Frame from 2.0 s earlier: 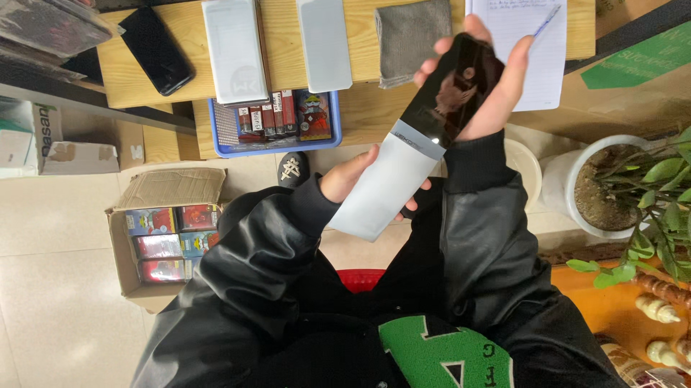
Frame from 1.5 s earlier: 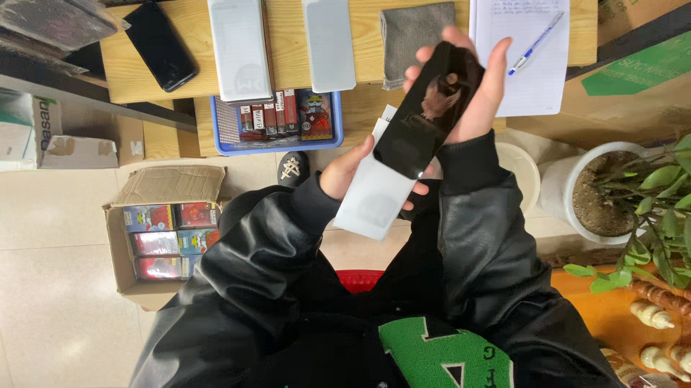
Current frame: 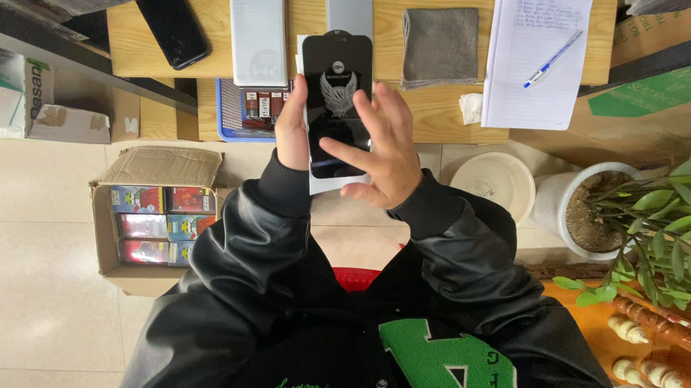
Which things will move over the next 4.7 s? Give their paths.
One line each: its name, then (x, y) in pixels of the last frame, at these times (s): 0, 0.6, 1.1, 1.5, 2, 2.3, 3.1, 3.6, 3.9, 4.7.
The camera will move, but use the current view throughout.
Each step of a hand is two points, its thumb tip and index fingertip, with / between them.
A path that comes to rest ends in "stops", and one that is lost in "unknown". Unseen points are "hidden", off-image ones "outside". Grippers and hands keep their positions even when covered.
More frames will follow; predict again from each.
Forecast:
black screen protector with eagle logo: (339, 105) (344, 107) (376, 138) (339, 102) (355, 114) (375, 136) (343, 108) (372, 139) (379, 144) (373, 131)
white paper sleeve: (334, 121) (337, 122) (365, 143) (333, 116) (349, 125) (366, 141) (338, 120) (364, 145) (369, 149) (364, 142)
left hand: (302, 79)/(350, 71) (308, 81)/(350, 71) (356, 112)/(399, 117) (303, 77)/(361, 77) (320, 86)/(371, 81) (353, 107)/(382, 99) (302, 81)/(369, 85) (359, 114)/(384, 105) (368, 116)/(406, 110) (347, 111)/(377, 90)
right hand: (347, 199)/(323, 144) (351, 204)/(321, 157) (424, 136)/(413, 72) (342, 212)/(316, 162) (353, 194)/(324, 145) (405, 147)/(380, 95) (337, 207)/(308, 163) (393, 157)/(367, 104) (409, 143)/(392, 85) (412, 136)/(406, 72)

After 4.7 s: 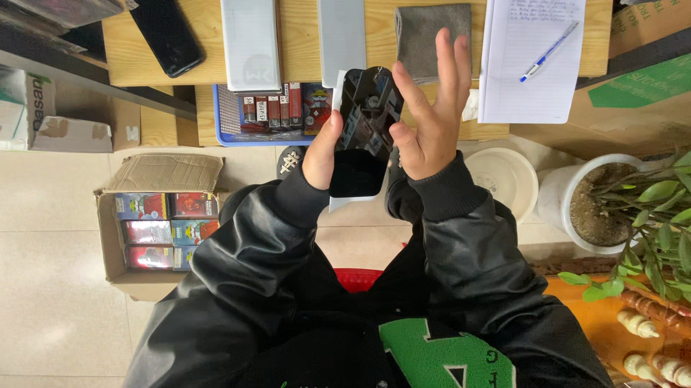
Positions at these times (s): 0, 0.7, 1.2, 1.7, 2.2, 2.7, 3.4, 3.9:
black screen protector with eagle logo: (365, 133) (357, 120) (300, 87) (301, 92) (305, 95) (295, 94) (321, 101) (351, 122)
white paper sleeve: (356, 143) (348, 134) (300, 108) (303, 112) (309, 115) (303, 116) (315, 122) (334, 131)
left hand: (338, 113)/(368, 90) (323, 101)/(377, 90) (256, 71)/(310, 51) (255, 72)/(309, 50) (256, 75)/(271, 43) (242, 75)/(266, 44) (281, 79)/(284, 47) (335, 110)/(341, 61)
right hand: (402, 137)/(394, 72) (397, 142)/(386, 76) (372, 173)/(340, 132) (343, 211)/(312, 164) (353, 203)/(324, 156) (368, 190)/(348, 139) (351, 214)/(325, 167) (371, 180)/(340, 147)

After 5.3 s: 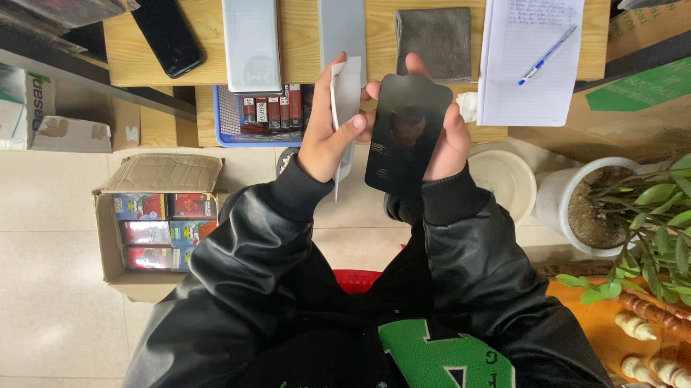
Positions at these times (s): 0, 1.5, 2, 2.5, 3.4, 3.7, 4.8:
black screen protector with eagle logo: (405, 135) (396, 130) (395, 133) (395, 130) (373, 120) (374, 122) (373, 131)
white paper sleeve: (344, 124) (344, 126) (343, 125) (345, 125) (354, 146) (358, 148) (359, 151)
left hand: (364, 121)/(343, 65) (358, 111)/(344, 68) (354, 111)/(344, 66) (361, 116)/(346, 68) (356, 126)/(392, 108) (342, 121)/(396, 120) (336, 122)/(395, 133)
right hand: (454, 112)/(410, 65) (445, 100)/(403, 67) (439, 112)/(400, 70) (435, 111)/(409, 66) (426, 102)/(411, 68) (417, 111)/(421, 73) (413, 128)/(429, 90)

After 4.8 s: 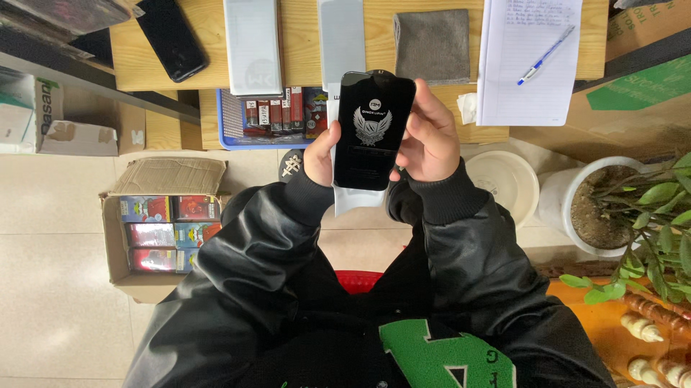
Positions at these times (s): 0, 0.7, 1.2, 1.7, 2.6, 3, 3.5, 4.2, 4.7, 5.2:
black screen protector with eagle logo: (371, 130) (371, 127) (371, 126) (371, 124) (384, 138) (424, 134) (435, 132) (452, 119) (445, 123) (442, 119)
white paper sleeve: (357, 151) (357, 149) (358, 148) (358, 149) (367, 161) (373, 160) (367, 155) (376, 188) (376, 194) (376, 196)
left hand: (335, 122)/(393, 132) (338, 119)/(396, 120) (338, 117)/(395, 116) (338, 118)/(394, 117) (357, 123)/(403, 133) (371, 128)/(401, 130) (370, 124)/(373, 113) (395, 176)/(394, 176) (398, 186)/(395, 186) (401, 186)/(403, 182)
right hand: (411, 128)/(425, 90) (412, 120)/(422, 81) (411, 116)/(419, 77) (411, 115)/(419, 76) (430, 106)/(411, 65) (488, 92)/(437, 53) (490, 81)/(446, 49) (507, 62)/(458, 38) (496, 67)/(441, 45) (500, 66)/(448, 43)

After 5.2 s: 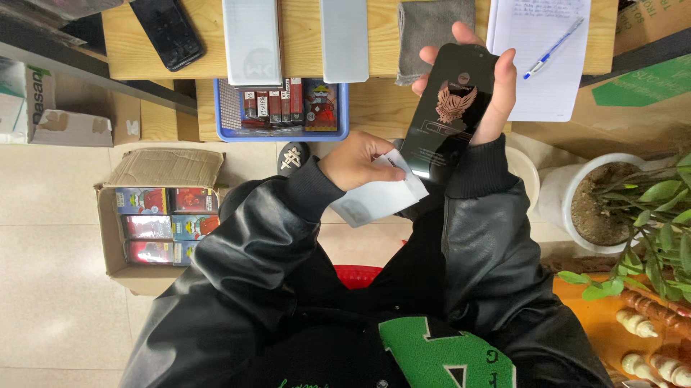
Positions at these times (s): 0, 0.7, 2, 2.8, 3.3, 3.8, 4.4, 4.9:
black screen protector with eagle logo: (449, 113) (399, 124) hidden hidden hidden hidden hidden hidden
white paper sleeve: (379, 192) (381, 172) (364, 142) (331, 105) (385, 117) (387, 127) (247, 24) (250, 23)
left hand: (404, 182)/(406, 178) (393, 137)/(396, 139) (384, 125)/(379, 116) (269, 61)/(306, 60) (369, 102)/(361, 124) (389, 126)/(375, 124) (239, 35)/(237, 29) (255, 54)/(243, 32)
right hand: (512, 59)/(457, 34) (440, 78)/(398, 69) (383, 115)/(382, 100) (338, 159)/(328, 154) (378, 99)/(378, 122) (434, 72)/(418, 102) (409, 79)/(391, 92) (384, 98)/(375, 108)

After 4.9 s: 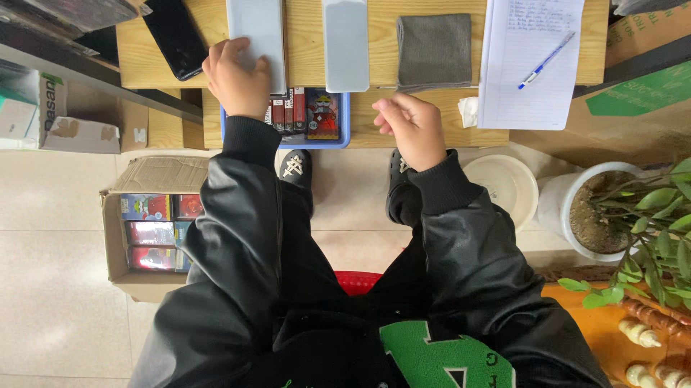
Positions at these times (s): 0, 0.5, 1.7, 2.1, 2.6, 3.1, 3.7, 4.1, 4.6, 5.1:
white paper sleeve: (347, 44) (347, 44) (359, 60) (381, 80) (337, 125) (353, 130) (340, 125) (391, 172) (403, 212) (398, 202)
black screen protector with eagle logo: hidden hidden hidden hidden hidden (356, 66) (336, 48) (407, 104) (457, 123) (435, 131)
left hand: (261, 66)/(249, 45) (281, 58)/(282, 56) (347, 99)/(352, 105) (336, 97)/(363, 107) (299, 91)/(368, 88) (311, 93)/(395, 111) (301, 91)/(371, 93) (363, 135)/(427, 148) (401, 195)/(444, 206) (384, 157)/(443, 176)
right hand: (383, 108)/(375, 117) (374, 114)/(371, 122) (379, 103)/(396, 98) (381, 108)/(374, 131) (347, 160)/(347, 186) (348, 163)/(352, 181) (353, 176)/(357, 180) (455, 119)/(403, 87) (518, 94)/(475, 65) (508, 89)/(456, 63)

